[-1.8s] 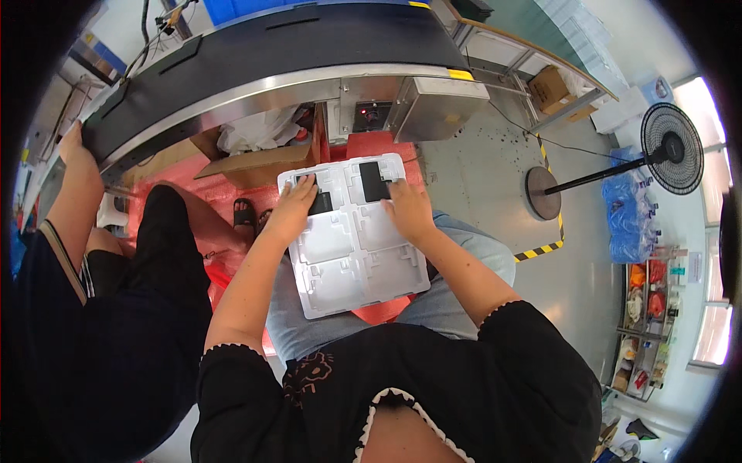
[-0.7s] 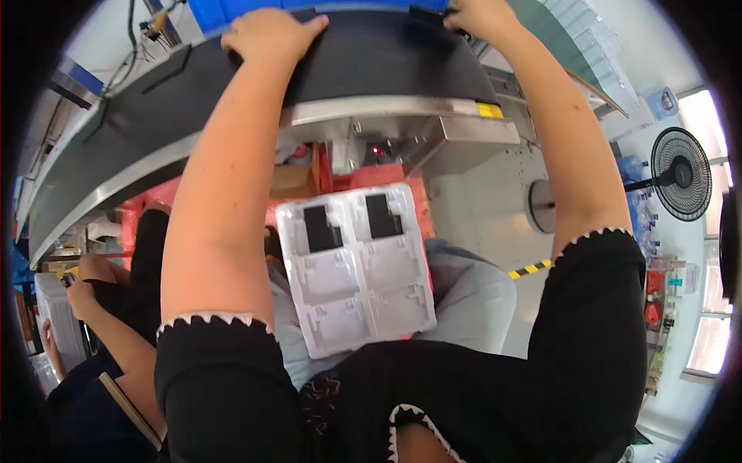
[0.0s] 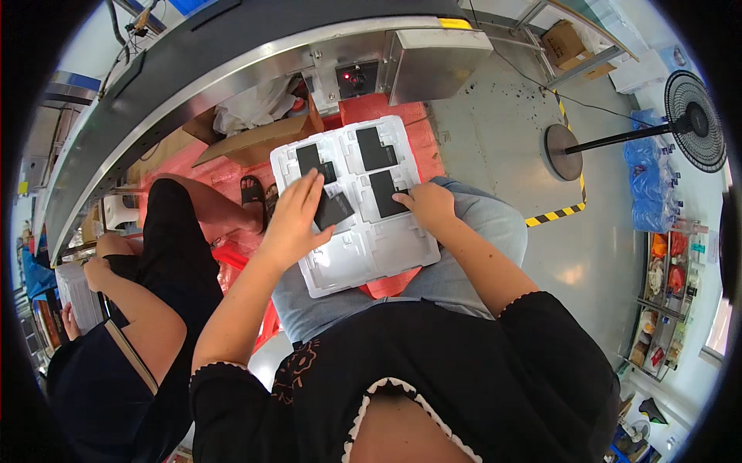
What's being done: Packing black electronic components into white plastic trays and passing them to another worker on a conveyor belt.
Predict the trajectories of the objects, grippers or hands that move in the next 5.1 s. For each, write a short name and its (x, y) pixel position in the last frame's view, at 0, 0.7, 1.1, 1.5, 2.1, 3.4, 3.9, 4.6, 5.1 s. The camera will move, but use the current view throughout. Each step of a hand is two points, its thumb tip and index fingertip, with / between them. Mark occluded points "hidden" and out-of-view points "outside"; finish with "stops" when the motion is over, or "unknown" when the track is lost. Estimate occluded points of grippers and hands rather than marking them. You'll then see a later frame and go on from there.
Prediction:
flat black component: (132, 72) (132, 72) (132, 72) (211, 155) (343, 269) (348, 263) stops
flat black component: (215, 13) outside outside (388, 70) (401, 242) stops
left hand: (328, 228)/(322, 175) (327, 235)/(335, 205) (251, 16)/outside outside (341, 288)/(340, 242) (304, 238)/(294, 231) (295, 230)/(287, 225) (305, 236)/(288, 226) (133, 206)/(154, 183)
right hand: (396, 197)/(417, 203) outside outside (399, 90)/(420, 83) (409, 250)/(423, 252) (427, 207)/(426, 192) (403, 193)/(417, 180) (410, 190)/(420, 179) unknown

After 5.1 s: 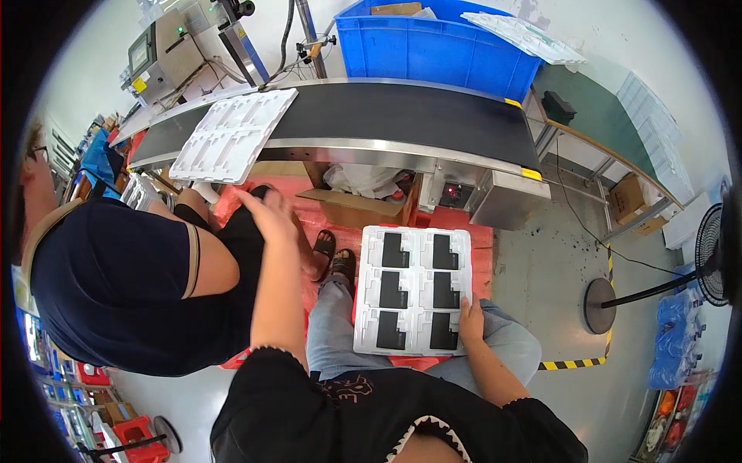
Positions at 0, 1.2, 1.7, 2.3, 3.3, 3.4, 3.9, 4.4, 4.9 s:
white plastic tray: (234, 135) (416, 291) (423, 290) (417, 291) stops
flat black component: hidden hidden hidden (248, 101) (248, 101) (248, 101) (248, 101) (309, 87) (340, 105)
flat black component: hidden hidden (323, 105) (323, 105) (323, 105) (323, 105) (323, 105) (375, 91) (422, 205)
left hand: (249, 191)/(267, 188) (336, 298)/(338, 302) (353, 306)/(351, 307) (348, 306)/(341, 299) (359, 285)/(354, 277) (360, 285)/(355, 276) (320, 152)/(308, 138) (322, 89)/(296, 86) (356, 121)/(331, 79)

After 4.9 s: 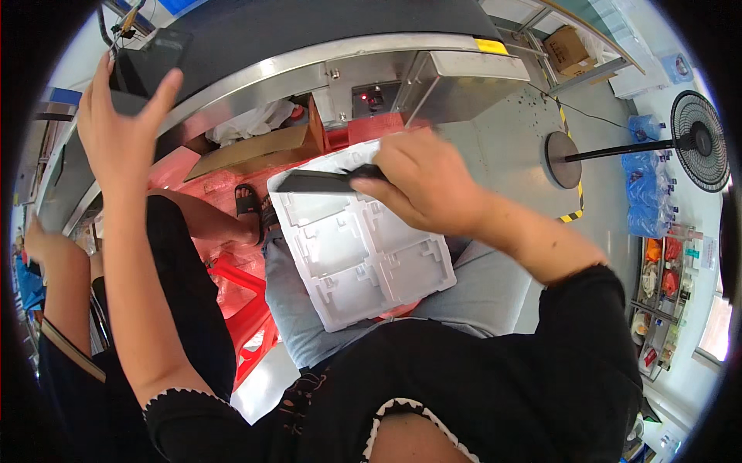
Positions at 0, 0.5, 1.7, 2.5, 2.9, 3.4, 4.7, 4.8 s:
flat black component: (148, 69) (319, 200) stops
flat black component: (330, 181) (380, 173) (379, 164) stops
flat black component: hidden (65, 156) (65, 156) (167, 48) (338, 250) (340, 243) (337, 235) (337, 235)
flat black component: (73, 145) (73, 145) (73, 145) (370, 182) (390, 217) (402, 217) stops
flat black component: hidden hidden hidden hidden hidden (89, 124) (339, 265) (353, 290)
flat black component: hidden hidden (51, 155) (51, 155) (51, 155) (51, 155) (427, 264) (417, 270)
left hand: (177, 74)/(117, 50) (317, 222)/(313, 164) (309, 192)/(290, 163) (206, 41)/(151, 28) (338, 271)/(332, 224) (341, 267)/(340, 236) (332, 284)/(311, 230) (349, 307)/(336, 263)
right hand: (359, 180)/(383, 166) (386, 178)/(407, 182) outside (386, 186)/(412, 185) (395, 223)/(421, 227) (399, 204)/(414, 208) (430, 267)/(446, 270) (424, 272)/(441, 275)

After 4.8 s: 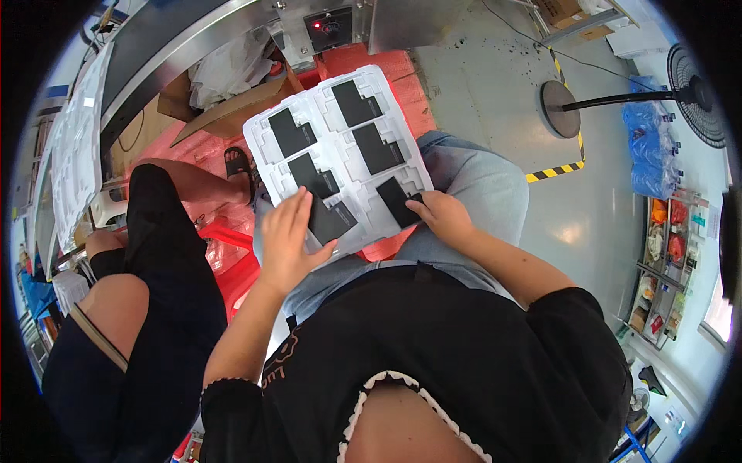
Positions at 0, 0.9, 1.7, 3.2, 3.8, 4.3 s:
white plastic tray: (79, 145) (79, 145) (294, 171) (342, 166) (345, 163) (307, 174)
left hand: (328, 241)/(310, 191) (208, 174)/(213, 156) (216, 215)/(228, 214) (275, 174)/(264, 172) (327, 146)/(308, 120) (274, 147)/(262, 130)
right hand: (409, 204)/(428, 209) (408, 226)/(402, 213) (419, 159)/(390, 167) (398, 151)/(415, 147) (404, 149)/(415, 132) (336, 193)/(340, 178)

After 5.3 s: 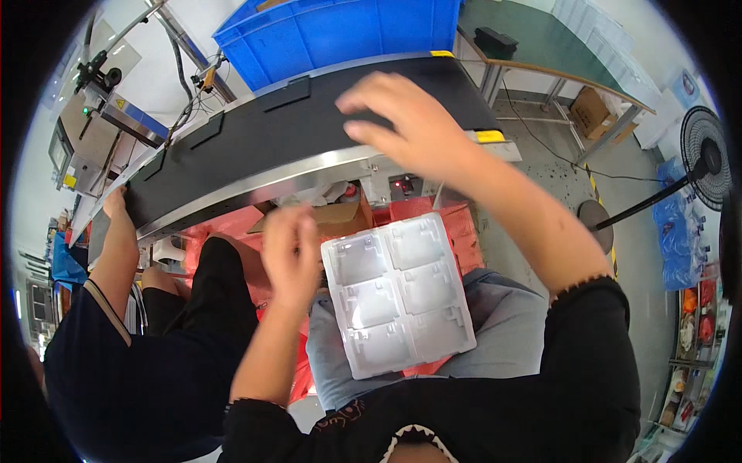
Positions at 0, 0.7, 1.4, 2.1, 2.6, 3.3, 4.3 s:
flat black component: (206, 131) (253, 118) (358, 263) stops
flat black component: (286, 95) (307, 136) (410, 243) stops
flat black component: hidden (141, 188) (141, 188) (141, 188) (236, 107) (369, 302) (371, 303)
flat black component: (153, 166) (153, 166) (153, 166) (153, 166) (304, 235) (422, 285) (428, 285)
left hand: (311, 224)/(305, 205) (269, 119)/(229, 104) (356, 281)/(359, 254) (337, 259)/(333, 234) (250, 107)/(216, 111) (368, 322)/(361, 279) (319, 255)/(314, 231)
right hand: (357, 135)/(347, 101) (338, 146)/(372, 133) (418, 251)/(432, 239) (285, 114)/(288, 102) (330, 84)/(344, 69) (429, 288)/(448, 295) (307, 70)/(317, 62)

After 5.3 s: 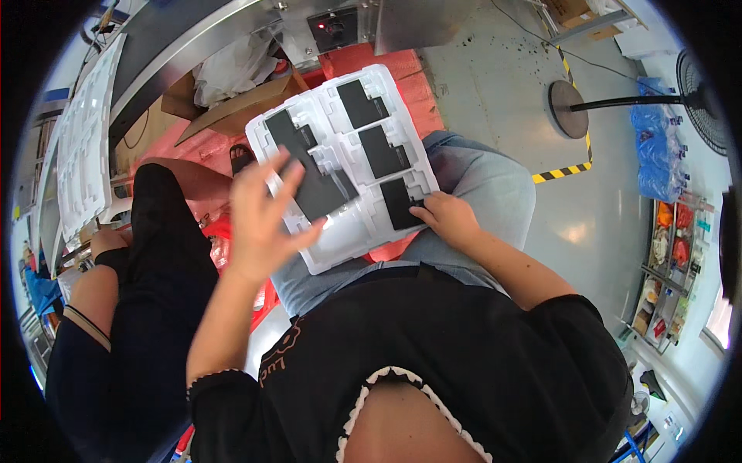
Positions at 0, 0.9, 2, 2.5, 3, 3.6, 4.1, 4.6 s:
white plastic tray: (86, 139) (122, 95) (339, 168) (342, 169) (341, 169) stops
flat black component: (318, 191) (339, 232) hidden hidden hidden hidden hidden hidden
flat black component: hidden hidden hidden hidden hidden hidden (103, 51) (281, 126)
flat black component: hidden hidden hidden hidden hidden hidden (226, 90) (343, 101)
left hand: (315, 218)/(302, 165) (93, 154)/(128, 111) (265, 191)/(273, 192) (273, 197)/(273, 195) (274, 204)/(273, 197) unknown
right hand: (414, 210)/(430, 213) (412, 237)/(403, 204) (398, 165)/(419, 133) (405, 158)/(419, 131) (414, 163)/(419, 143) outside outside (364, 114)/(385, 125)

